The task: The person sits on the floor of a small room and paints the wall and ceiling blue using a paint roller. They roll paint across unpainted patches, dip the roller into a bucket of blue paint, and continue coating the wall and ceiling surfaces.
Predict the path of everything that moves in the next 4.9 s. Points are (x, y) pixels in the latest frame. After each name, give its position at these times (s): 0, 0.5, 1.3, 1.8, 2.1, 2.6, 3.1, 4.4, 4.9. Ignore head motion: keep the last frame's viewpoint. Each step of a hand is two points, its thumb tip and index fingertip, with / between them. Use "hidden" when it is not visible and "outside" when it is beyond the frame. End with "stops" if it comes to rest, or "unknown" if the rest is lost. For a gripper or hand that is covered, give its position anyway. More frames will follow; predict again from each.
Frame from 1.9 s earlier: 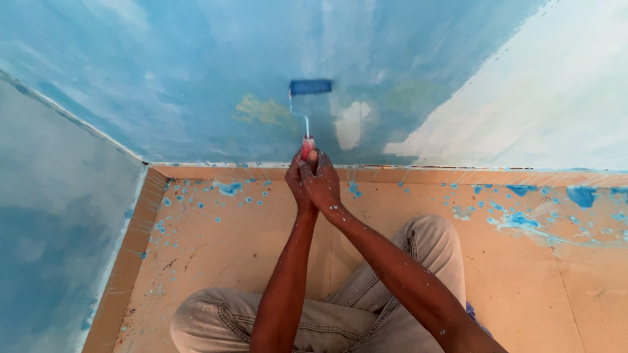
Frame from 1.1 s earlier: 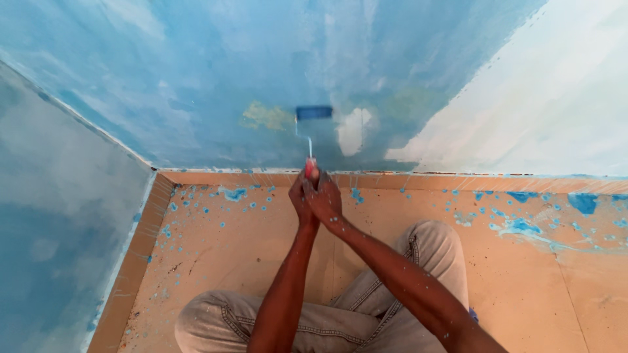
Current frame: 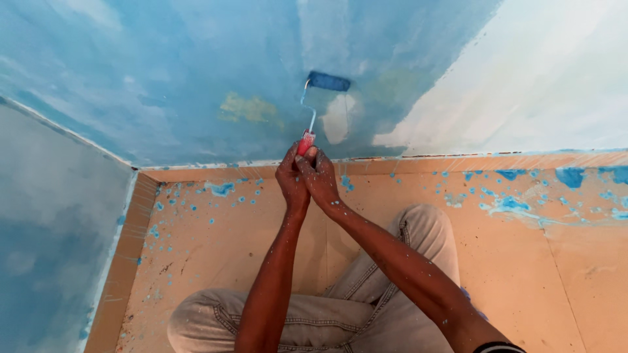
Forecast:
small blue paint roller with red handle: (314, 110) (322, 121) (332, 144) (352, 155) (348, 133) (340, 136) (342, 141) (323, 165) (333, 169)
left hand: (310, 156)/(305, 144) (313, 162)/(308, 152) (328, 175)/(323, 165) (358, 182)/(355, 171) (363, 167)/(364, 159) (357, 168)/(364, 165) (354, 170)/(359, 168) (320, 193)/(315, 187) (338, 192)/(332, 185)
right hand: (299, 161)/(301, 161) (301, 167)/(302, 168) (316, 180)/(318, 182) (350, 191)/(357, 189) (360, 183)/(366, 175) (355, 178)/(359, 171) (350, 186)/(356, 179) (308, 197)/(308, 197) (326, 201)/(328, 200)

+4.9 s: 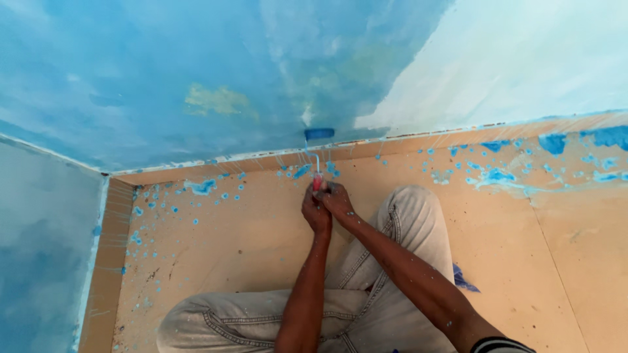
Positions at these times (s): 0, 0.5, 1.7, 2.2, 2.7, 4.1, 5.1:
small blue paint roller with red handle: (317, 156) (319, 155) (294, 147) (302, 152) (305, 149) (297, 138) (276, 104)
left hand: (324, 180)/(318, 173) (327, 176)/(325, 169) (297, 177)/(292, 171) (309, 178)/(307, 173) (312, 174)/(311, 169) (306, 163)/(305, 155) (287, 137)/(284, 126)
right hand: (313, 189)/(314, 189) (317, 188)/(325, 186) (286, 183)/(288, 184) (299, 188)/(301, 187) (301, 184)/(304, 181) (293, 173)/(299, 164) (327, 193)/(334, 179)

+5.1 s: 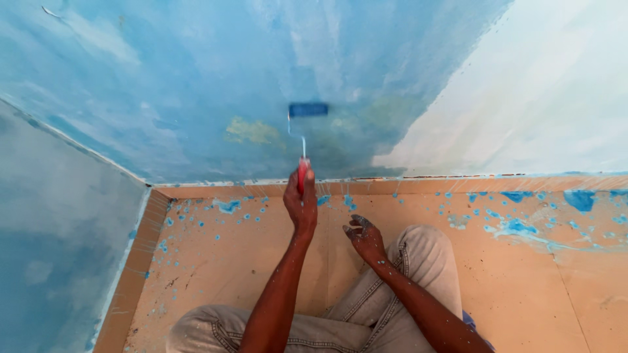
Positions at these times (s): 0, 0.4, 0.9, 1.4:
small blue paint roller with red handle: (303, 138) (295, 101) (287, 73) (270, 34)
left hand: (310, 168)/(308, 158) (305, 148)/(304, 142) (299, 126)/(300, 123) (286, 101)/(290, 106)

